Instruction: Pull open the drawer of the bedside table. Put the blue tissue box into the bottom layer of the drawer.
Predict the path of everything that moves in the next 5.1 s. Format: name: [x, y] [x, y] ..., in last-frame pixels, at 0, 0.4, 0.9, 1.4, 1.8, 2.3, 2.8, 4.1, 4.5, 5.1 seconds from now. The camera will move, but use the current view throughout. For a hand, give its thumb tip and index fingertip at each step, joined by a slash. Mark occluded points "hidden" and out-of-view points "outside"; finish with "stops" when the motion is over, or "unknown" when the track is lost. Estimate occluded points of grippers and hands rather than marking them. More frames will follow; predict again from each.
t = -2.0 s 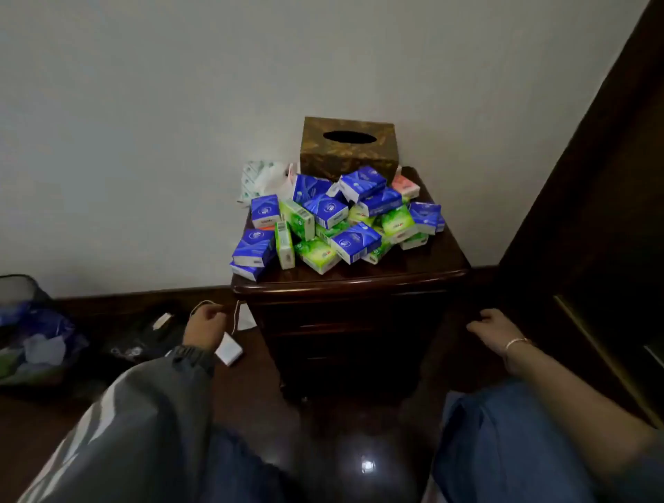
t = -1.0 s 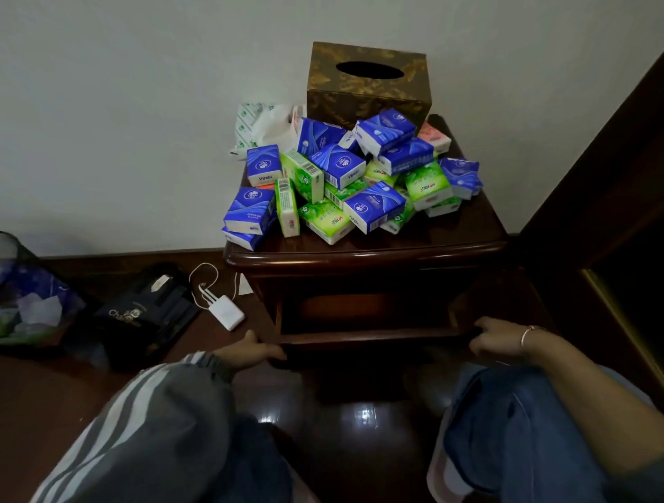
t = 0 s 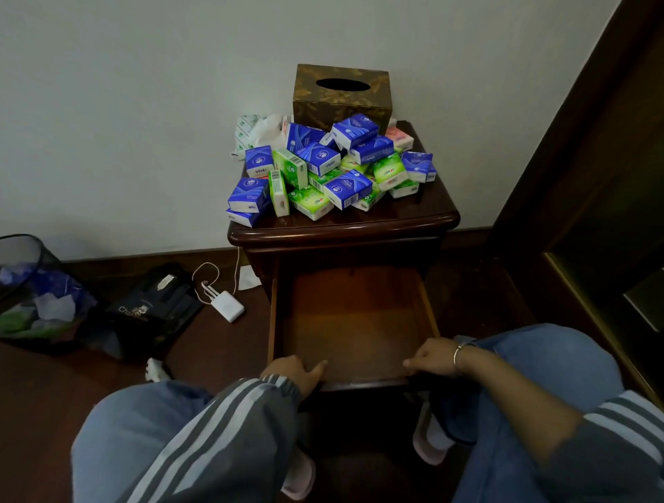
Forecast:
pair of blue tissue packs: [248, 198] [248, 198] [248, 198] [250, 200] [248, 204] [246, 204] [244, 202] [311, 343] [323, 353] [292, 360]
pair of blue tissue packs: [348, 189] [348, 189] [348, 189] [343, 191] [341, 195] [309, 139] [317, 156] [363, 333] [368, 347] [358, 356]
left hand: [326, 361]/[300, 385] [279, 315]/[271, 319] [244, 188]/[228, 193] [259, 204]/[249, 214] [258, 206]/[247, 214] [258, 208]/[240, 214] [257, 207]/[237, 210] [317, 351]/[308, 323] [322, 365]/[311, 323] [307, 334]/[309, 314]
right hand: [400, 360]/[425, 371] [401, 318]/[398, 315] [337, 199]/[343, 173] [337, 210]/[345, 190] [337, 206]/[342, 170] [307, 162]/[297, 111] [329, 181]/[308, 142] [356, 355]/[362, 316] [362, 366]/[370, 328] [362, 352]/[376, 334]

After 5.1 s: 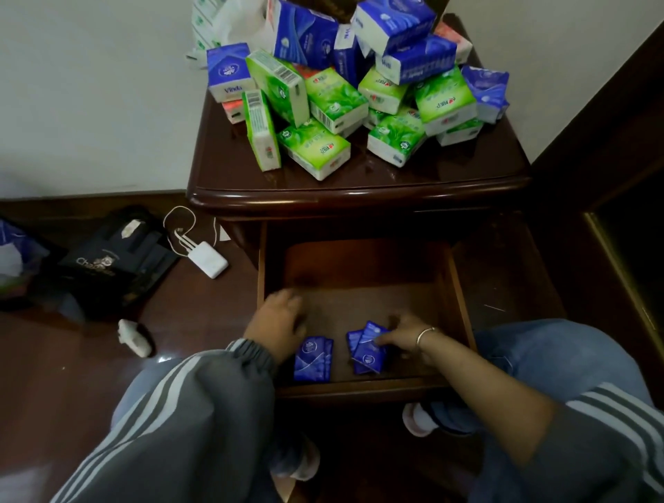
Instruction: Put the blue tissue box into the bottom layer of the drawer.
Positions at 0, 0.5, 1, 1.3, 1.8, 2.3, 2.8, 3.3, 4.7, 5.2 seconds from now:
pair of blue tissue packs: [367, 347] [318, 359] stops
pair of green tissue packs: [260, 130] [260, 130] [260, 130] [260, 130] [260, 130] [270, 127] [250, 129] [235, 140] [257, 309] [266, 308]
pair of blue tissue packs: [393, 21] [393, 21] [393, 21] [393, 21] [393, 21] [393, 21] [393, 21] [387, 20] [350, 342] [372, 340]
left hand: [304, 322]/[306, 294] [270, 315]/[270, 313] [265, 312]/[269, 310] [265, 313]/[268, 311] [178, 182]/[180, 183] [304, 38]/[218, 80] [249, 105]/[236, 115] [221, 135]/[220, 118] [250, 314]/[268, 292] [258, 311]/[272, 292]
right hand: [372, 342]/[387, 316] [322, 365]/[326, 347] [287, 303]/[293, 310] [294, 313]/[296, 322] [484, 132]/[499, 93] [391, 149]/[410, 103] [395, 143]/[417, 90] [365, 52]/outside [354, 368]/[335, 324] [378, 361]/[361, 308]

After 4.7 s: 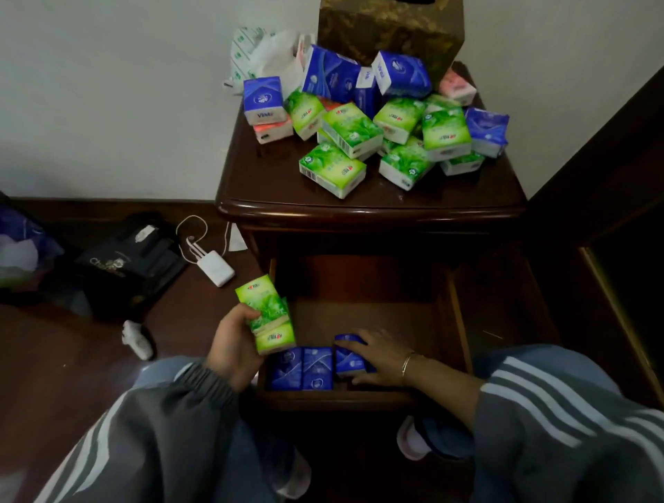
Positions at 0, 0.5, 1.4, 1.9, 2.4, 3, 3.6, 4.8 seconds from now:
pair of green tissue packs: [266, 314] [273, 314] [273, 315] [280, 317] [305, 339] [299, 316] [295, 326] [291, 325]
pair of blue tissue packs: [351, 355] [372, 353] [365, 358] [347, 367] stops
left hand: [261, 317]/[279, 298] [268, 315]/[281, 299] [269, 316]/[281, 299] [276, 320]/[286, 305] [304, 351]/[297, 314] [259, 320]/[277, 322] [260, 319]/[276, 318] [226, 269]/[239, 257]
right hand: [353, 379]/[337, 335] [377, 374]/[363, 322] [358, 360]/[357, 332] [337, 375]/[349, 331] [301, 329]/[306, 321] [293, 319]/[306, 303] [298, 304]/[315, 295] [513, 190]/[515, 170]

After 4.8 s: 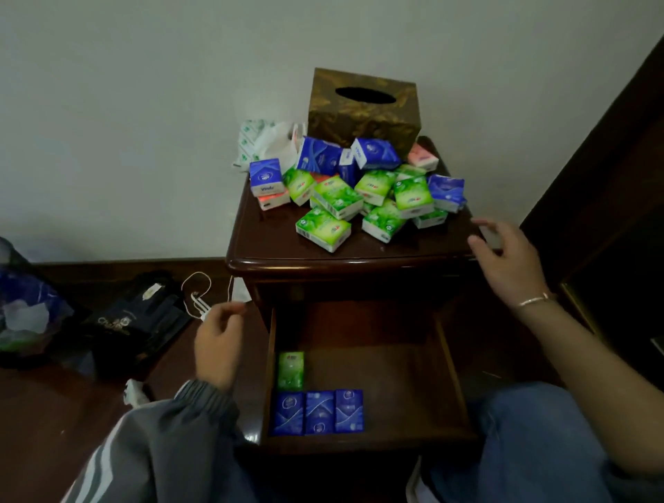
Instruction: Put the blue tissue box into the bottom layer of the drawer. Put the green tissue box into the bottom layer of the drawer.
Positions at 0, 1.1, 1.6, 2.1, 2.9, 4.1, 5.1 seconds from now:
pair of green tissue packs: [413, 196] [419, 190] [352, 193] [350, 195] [266, 240] [257, 259] [302, 340]
pair of blue tissue packs: [446, 192] [446, 192] [446, 192] [446, 192] [445, 193] [458, 288] [381, 408]
left hand: [235, 317]/[246, 306] [427, 205]/[433, 176] [367, 209]/[353, 182] [358, 216]/[338, 174] [274, 263]/[252, 213] [277, 276]/[234, 233] [316, 353]/[287, 310]
right hand: [472, 239]/[472, 222] [447, 236]/[462, 216] [446, 237]/[460, 216] [447, 237]/[461, 216] [445, 174]/[464, 182] [465, 290]/[444, 279] [385, 406]/[391, 395]

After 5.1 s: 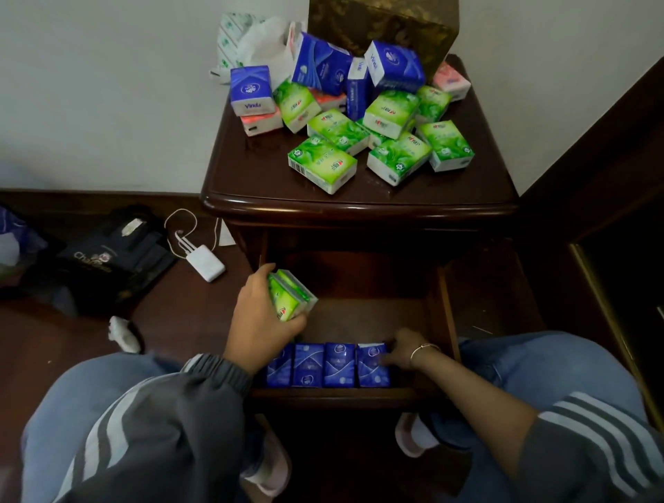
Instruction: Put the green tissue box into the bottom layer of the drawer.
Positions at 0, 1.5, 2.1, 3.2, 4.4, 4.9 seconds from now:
pair of green tissue packs: [290, 295] [311, 321] stops
pair of green tissue packs: [323, 164] [323, 164] [323, 164] [323, 164] [343, 154] [346, 143]
left hand: [307, 309]/[275, 260] [270, 320]/[264, 328] [266, 329]/[263, 326] [249, 250]/[247, 230] [366, 167]/[328, 120] [367, 162]/[315, 113]
right hand: [376, 362]/[383, 351] [308, 327]/[315, 327] [313, 298]/[316, 310] [488, 181]/[499, 157] [478, 190]/[484, 168] [479, 188]/[484, 168]

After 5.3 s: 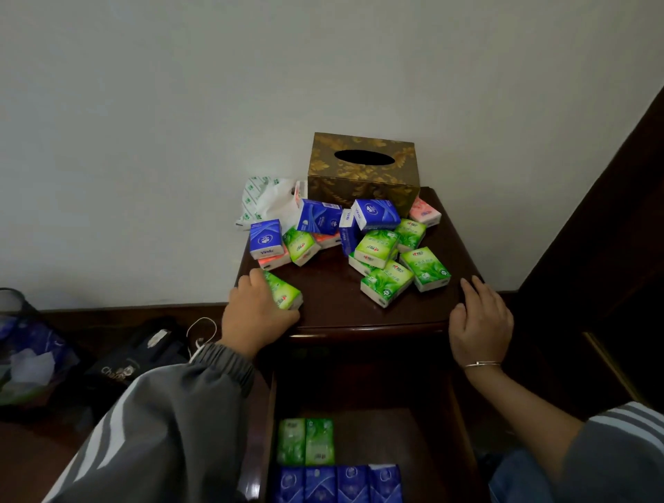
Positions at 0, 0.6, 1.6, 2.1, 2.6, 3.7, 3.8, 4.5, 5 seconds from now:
pair of green tissue packs: [282, 292] [284, 292] [280, 290] [275, 321] [306, 413] [349, 444] [348, 447] [351, 435] [351, 440]
pair of blue tissue packs: [376, 214] [356, 213] [379, 190] [426, 444] [424, 488] hidden hidden [419, 498] [419, 498]
left hand: [301, 308]/[264, 276] [300, 305]/[262, 276] [297, 302]/[256, 272] [300, 334]/[258, 299] [327, 425]/[297, 392] [364, 474]/[344, 399] [362, 476]/[343, 401] [284, 435]/[275, 438] [288, 435]/[276, 437]
right hand: [459, 303]/[462, 285] [327, 229]/[364, 196] [368, 200]/[402, 172] [428, 447]/[420, 415] [423, 484]/[419, 463] [353, 422]/[352, 411] [340, 443]/[344, 416] [346, 439]/[355, 416] [343, 415]/[356, 420]

